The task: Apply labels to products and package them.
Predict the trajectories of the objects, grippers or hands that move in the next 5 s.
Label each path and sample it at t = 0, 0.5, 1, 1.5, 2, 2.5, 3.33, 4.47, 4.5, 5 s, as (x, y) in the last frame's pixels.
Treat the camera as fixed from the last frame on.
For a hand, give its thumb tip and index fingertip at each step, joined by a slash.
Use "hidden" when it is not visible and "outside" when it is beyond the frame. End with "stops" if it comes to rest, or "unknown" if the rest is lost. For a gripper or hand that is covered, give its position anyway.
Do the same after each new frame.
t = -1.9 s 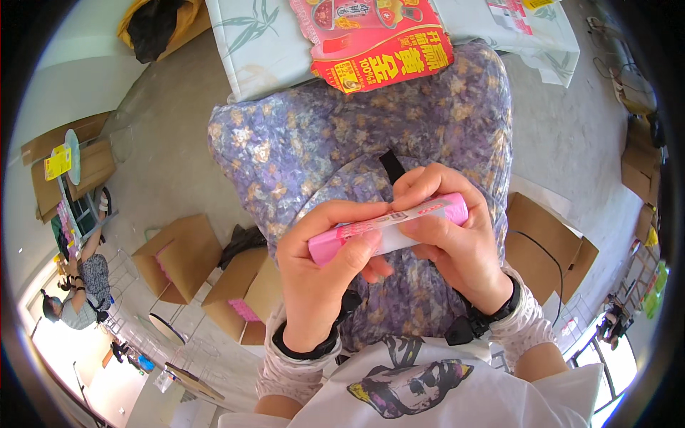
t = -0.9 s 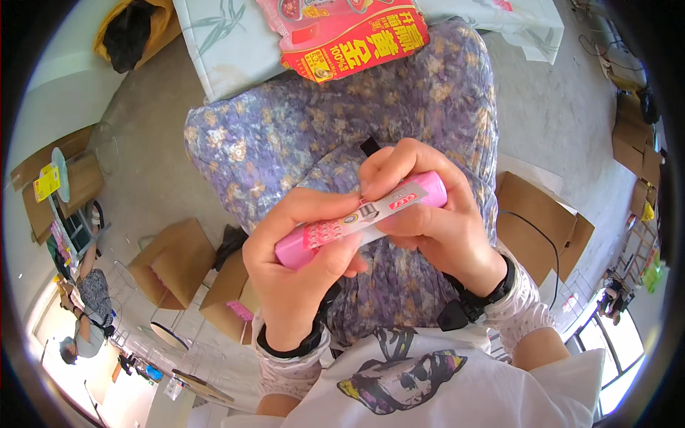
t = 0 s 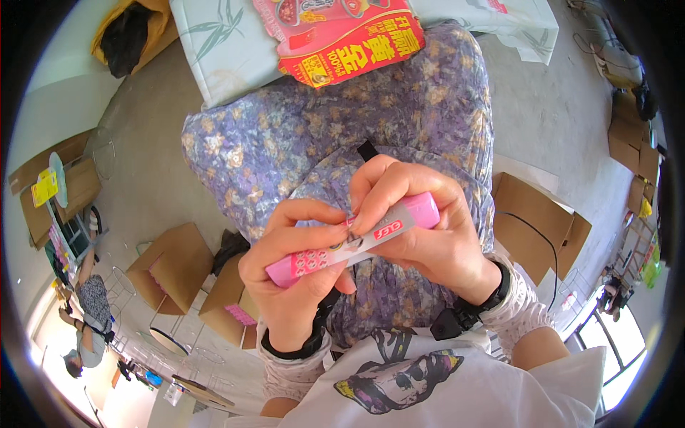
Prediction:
pink bag roll with label: (353, 240) (350, 226) (373, 228) (379, 232) (373, 237) (371, 239) (367, 236) (367, 223) (369, 222) (371, 218)
left hand: (343, 260)/(336, 233) (330, 248)/(325, 222) (354, 237)/(360, 208) (367, 251)/(371, 223) (364, 266)/(365, 238) (361, 267)/(364, 224) (296, 248)/(345, 213) (325, 269)/(310, 188) (334, 269)/(308, 190) (343, 255)/(296, 190)
right hand: (367, 245)/(363, 231) (359, 238)/(357, 217) (402, 227)/(404, 203) (415, 225)/(415, 205) (406, 247)/(404, 205) (408, 258)/(406, 208) (399, 254)/(403, 215) (410, 226)/(422, 192) (410, 225)/(421, 192) (410, 206)/(413, 178)

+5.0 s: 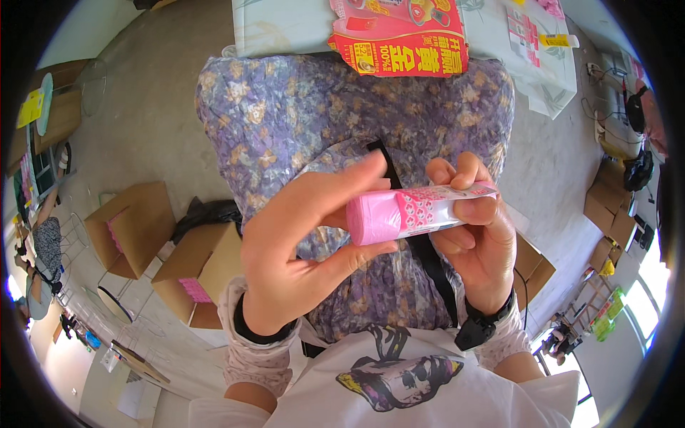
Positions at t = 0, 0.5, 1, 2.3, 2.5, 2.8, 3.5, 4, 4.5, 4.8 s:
pink bag roll with label: (430, 210) (431, 218) (428, 227) (426, 248) (428, 250) (429, 251) (423, 246) (410, 246) (410, 249) (410, 243)
left hand: (392, 242)/(367, 161) (355, 212)/(368, 164) (411, 245)/(409, 185) (405, 289)/(425, 261) (407, 289)/(423, 261) (413, 288)/(423, 260) (408, 278)/(413, 260) (380, 273)/(377, 258) (376, 278)/(386, 257) (378, 275)/(390, 252)
right hand: (459, 208)/(470, 184) (462, 214)/(468, 188) (448, 245)/(463, 214) (450, 271)/(467, 231) (446, 274)/(464, 233) (449, 277)/(465, 233) (443, 267)/(457, 228) (423, 279)/(438, 249) (425, 287)/(451, 256) (429, 275)/(449, 243)

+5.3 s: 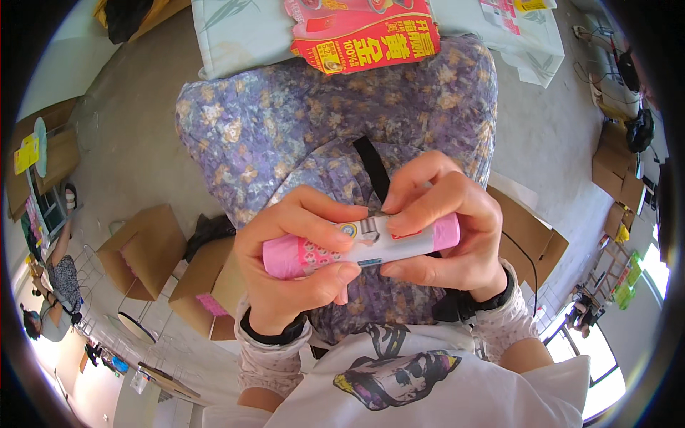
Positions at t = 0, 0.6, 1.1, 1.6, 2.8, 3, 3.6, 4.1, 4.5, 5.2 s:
pink bag roll with label: (362, 243) (367, 252) (377, 223) (367, 218) (395, 223) (401, 224) (393, 201) (394, 192) hidden hidden
left hand: (349, 271)/(339, 240) (366, 285)/(344, 246) (345, 264)/(335, 211) (339, 244)/(341, 215) (371, 261)/(358, 231) (375, 261)/(336, 243) (362, 249)/(312, 219) (364, 256)/(321, 202) (218, 172)/(237, 169) (288, 13)/(281, 4)
right hand: (391, 271)/(395, 229) (395, 279)/(405, 216) (403, 253)/(415, 188) (392, 228)/(400, 149) (440, 214)/(418, 162) (453, 215)/(424, 160) (452, 260)/(411, 146) (390, 246)/(367, 163) (557, 69)/(553, 37) unknown

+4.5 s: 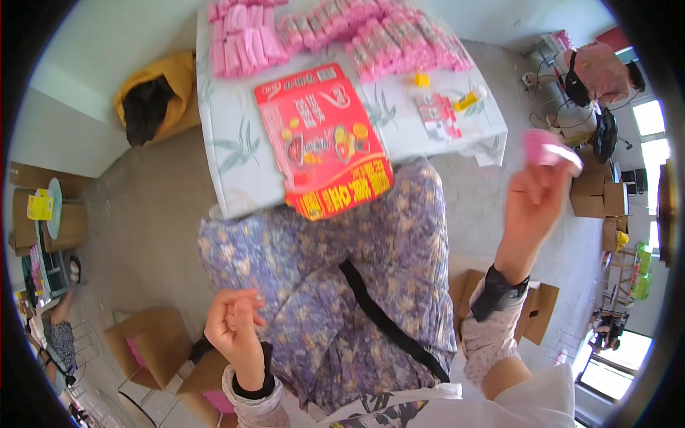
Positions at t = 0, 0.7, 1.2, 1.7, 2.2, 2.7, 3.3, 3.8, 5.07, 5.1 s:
pink bag roll with label: (551, 153) (324, 22) (312, 30) (312, 30) (312, 30) hidden hidden hidden hidden hidden
paper label with white back: hidden hidden hidden (442, 120) (442, 116) (449, 111) (304, 176) (304, 170) stops
yellow glue stick: (469, 100) (469, 100) (469, 100) (469, 100) (469, 100) (469, 100) (469, 100) (469, 100) (291, 135) (290, 135)
left hand: (244, 300)/(253, 297) (274, 174)/(269, 165) (262, 169)/(276, 188) (285, 206)/(282, 206) (285, 241)/(289, 279) (273, 238)/(273, 252) (290, 182)/(274, 172) (310, 201)/(314, 175) (312, 192)/(310, 176) (312, 192)/(309, 176)
right hand: (442, 202)/(446, 167) (313, 34)/(336, 15) (351, 39)/(361, 41) (446, 141)/(455, 146) (426, 130)/(440, 125) (453, 121)/(456, 121) (325, 187)/(327, 175) (344, 175)/(352, 156) (295, 141)/(303, 120) (292, 142)/(301, 120)

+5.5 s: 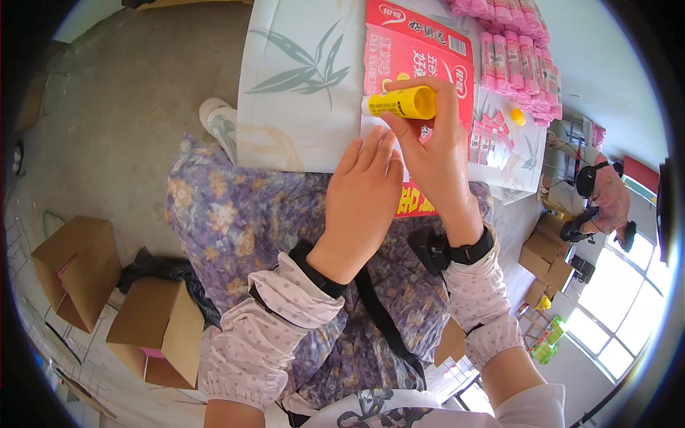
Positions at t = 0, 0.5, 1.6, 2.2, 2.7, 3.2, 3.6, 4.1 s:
yellow glue stick: (400, 103) (421, 94) (420, 98) (427, 107) (444, 111) (399, 95) (415, 90) (445, 109)
right hand: (386, 112)/(412, 85) (405, 98)/(440, 78) (408, 104)/(443, 89) (414, 112)/(445, 96) (430, 115)/(461, 98) (386, 105)/(416, 83) (396, 99)/(429, 78) (441, 115)/(462, 100)

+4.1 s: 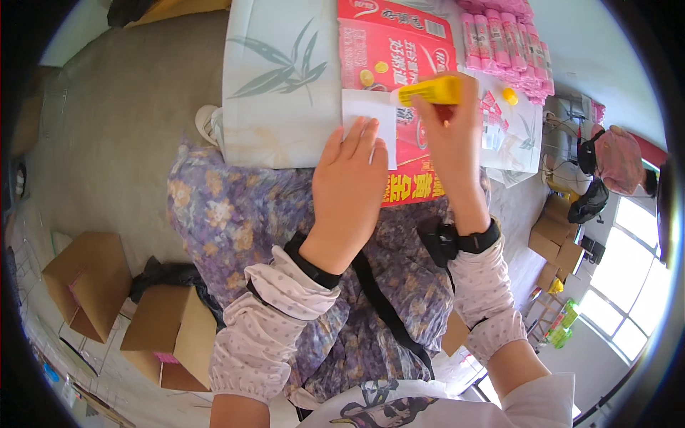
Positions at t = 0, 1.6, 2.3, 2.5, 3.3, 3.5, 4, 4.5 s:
yellow glue stick: (429, 92) (536, 141) stops
stack of pink and gray printed labels: (493, 123) (493, 123) (507, 132) stops
left hand: (373, 167)/(380, 140) (373, 186)/(384, 169) (369, 195)/(382, 177) (367, 194)/(380, 177) (351, 113)/(335, 116) (358, 114)/(338, 125) (282, 68)/(281, 109) (314, 76)/(304, 82)
right hand: (424, 98)/(445, 81) (504, 144)/(519, 144) (507, 143)/(512, 133) (512, 151)/(516, 142) (509, 121)/(511, 124) (467, 52)/(469, 63) outside outside

